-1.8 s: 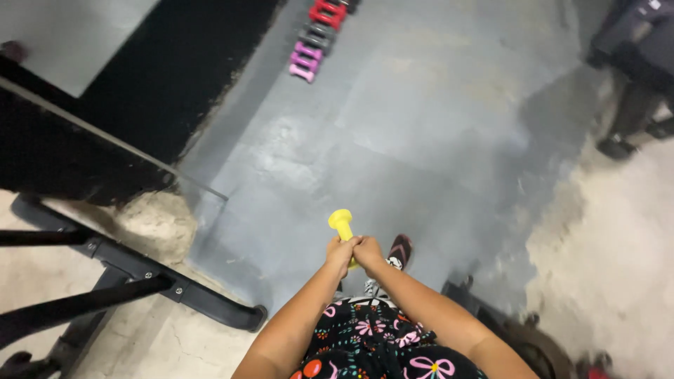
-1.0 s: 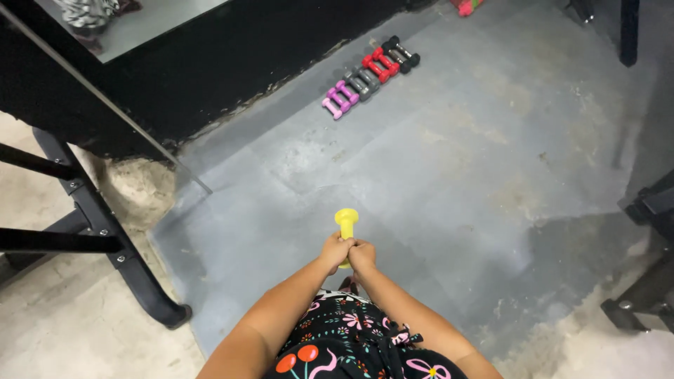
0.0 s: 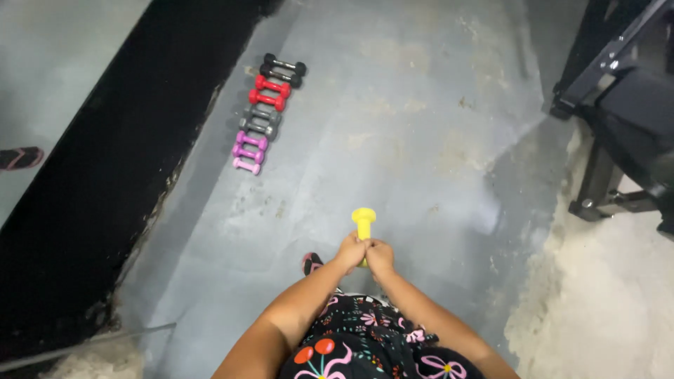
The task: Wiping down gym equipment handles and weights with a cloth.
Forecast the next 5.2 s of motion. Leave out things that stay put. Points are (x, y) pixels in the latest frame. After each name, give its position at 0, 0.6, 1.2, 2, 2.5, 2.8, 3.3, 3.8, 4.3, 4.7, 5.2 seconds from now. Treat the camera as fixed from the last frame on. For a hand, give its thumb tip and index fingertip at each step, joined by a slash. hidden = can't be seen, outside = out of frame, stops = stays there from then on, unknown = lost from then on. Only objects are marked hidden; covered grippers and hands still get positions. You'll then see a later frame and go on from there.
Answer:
yellow dumbbell: (364, 234) (352, 174) (347, 164) (262, 156) (228, 156) (228, 142) (245, 160) (240, 168) (244, 167) (229, 170) (229, 170)
left hand: (370, 243)/(370, 239) (360, 177)/(356, 173) (355, 163)/(350, 161) (274, 156)/(271, 153) (232, 150)/(229, 151) (238, 141)/(233, 143) (257, 153)/(257, 164) (248, 164)/(243, 174) (252, 167)/(249, 172) (243, 163)/(247, 166) (225, 168)/(228, 168)
right hand: (367, 244)/(364, 245) (356, 184)/(359, 187) (351, 170)/(352, 174) (267, 159)/(269, 162) (235, 161)/(240, 162) (235, 145)/(237, 149) (257, 158)/(261, 165) (251, 170)/(252, 170) (251, 168)/(253, 173) (249, 166)/(250, 169) (241, 165)/(235, 171)

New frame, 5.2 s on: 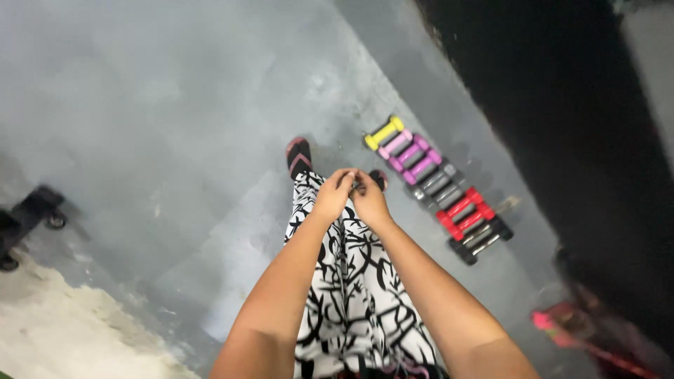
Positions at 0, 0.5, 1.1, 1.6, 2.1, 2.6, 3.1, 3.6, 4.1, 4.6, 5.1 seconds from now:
left hand: (352, 175)/(355, 172) (282, 207)/(290, 194) outside outside outside outside outside outside outside unknown
right hand: (351, 189)/(353, 171) (296, 227)/(287, 201) outside unknown

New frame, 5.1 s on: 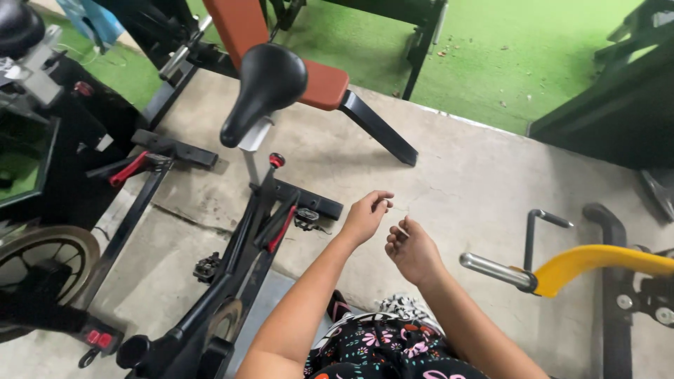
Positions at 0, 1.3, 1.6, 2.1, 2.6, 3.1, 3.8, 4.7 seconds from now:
left hand: (384, 203)/(391, 197) (374, 82)/(375, 78) (356, 69)/(358, 65) (331, 64)/(328, 58) (331, 29)/(319, 21) (321, 30)/(304, 23) (297, 44)/(284, 43) (276, 46)/(264, 38)
right hand: (409, 218)/(403, 226) (389, 88)/(380, 85) (372, 74)/(361, 72) (344, 57)/(328, 58) (341, 33)/(327, 18) (336, 44)/(320, 29) (305, 63)/(301, 66) (281, 89)/(278, 82)

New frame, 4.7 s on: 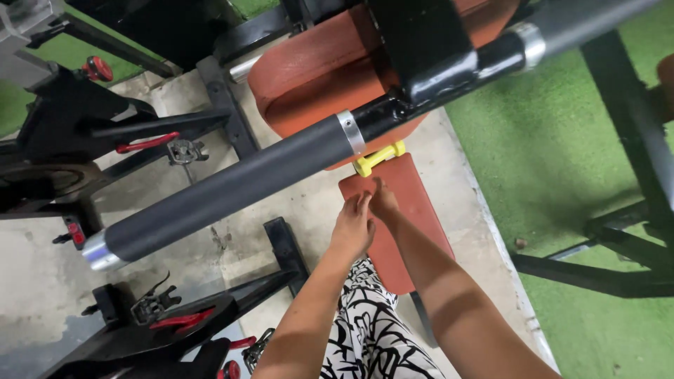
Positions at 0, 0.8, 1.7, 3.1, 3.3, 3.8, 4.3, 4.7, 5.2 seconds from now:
yellow dumbbell: (379, 157) (382, 168) (342, 287) (326, 378) outside outside outside outside outside
left hand: (370, 223)/(367, 195) (369, 213)/(365, 193) (346, 266)/(355, 274) (328, 377)/(328, 371) outside outside outside outside outside
right hand: (364, 196)/(372, 180) (375, 186)/(376, 169) (334, 347)/(332, 309) (312, 370)/outside outside outside outside outside outside

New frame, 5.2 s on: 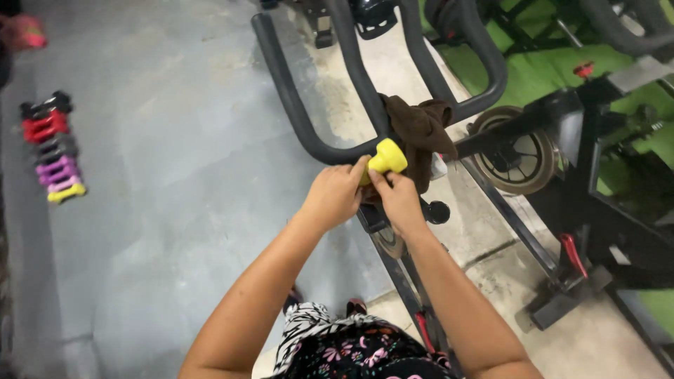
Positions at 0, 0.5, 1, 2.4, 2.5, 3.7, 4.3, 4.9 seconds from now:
yellow dumbbell: (374, 168) (376, 128) (369, 127) (363, 131) (364, 130) (367, 128) stops
dark brown cloth: (418, 132) (418, 132) (418, 132) (403, 112) (400, 113) (403, 110) (427, 127) (404, 151)
left hand: (358, 188)/(366, 156) (366, 143)/(369, 125) (357, 149)/(361, 108) (360, 153)/(360, 120) stops
right hand: (373, 171)/(368, 182) (376, 121)/(378, 143) (381, 118)/(374, 137) (365, 111)/(367, 103) (370, 103)/(373, 93) (392, 115)/(397, 95) (462, 110)/(458, 98) (386, 102)/(392, 101)

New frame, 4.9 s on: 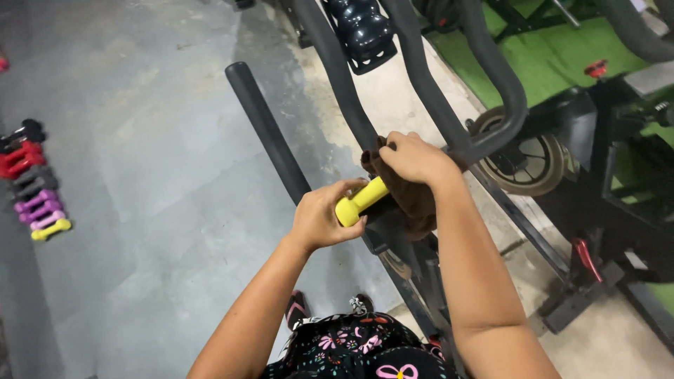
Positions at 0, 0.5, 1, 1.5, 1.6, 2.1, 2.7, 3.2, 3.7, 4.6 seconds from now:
dark brown cloth: (408, 189) (417, 187) (417, 185) (435, 201) (434, 188) (390, 205) (409, 187) (397, 204) (346, 249) (356, 237)
left hand: (363, 218)/(362, 182) (366, 218)/(364, 184) (364, 218)/(361, 184) (359, 218)/(357, 184) (358, 218)/(355, 184) (358, 218)/(353, 185) (359, 218)/(356, 183) (358, 218)/(355, 184) (360, 222)/(353, 176) (360, 221)/(350, 170)
right hand: (385, 149)/(391, 142) (403, 134)/(391, 145) (418, 148)/(421, 142) (469, 184)/(473, 175) (468, 176)/(471, 163) (382, 141)/(395, 147) (408, 134)/(397, 140) (406, 189)/(423, 175) (360, 207)/(360, 188) (374, 188)/(372, 173)

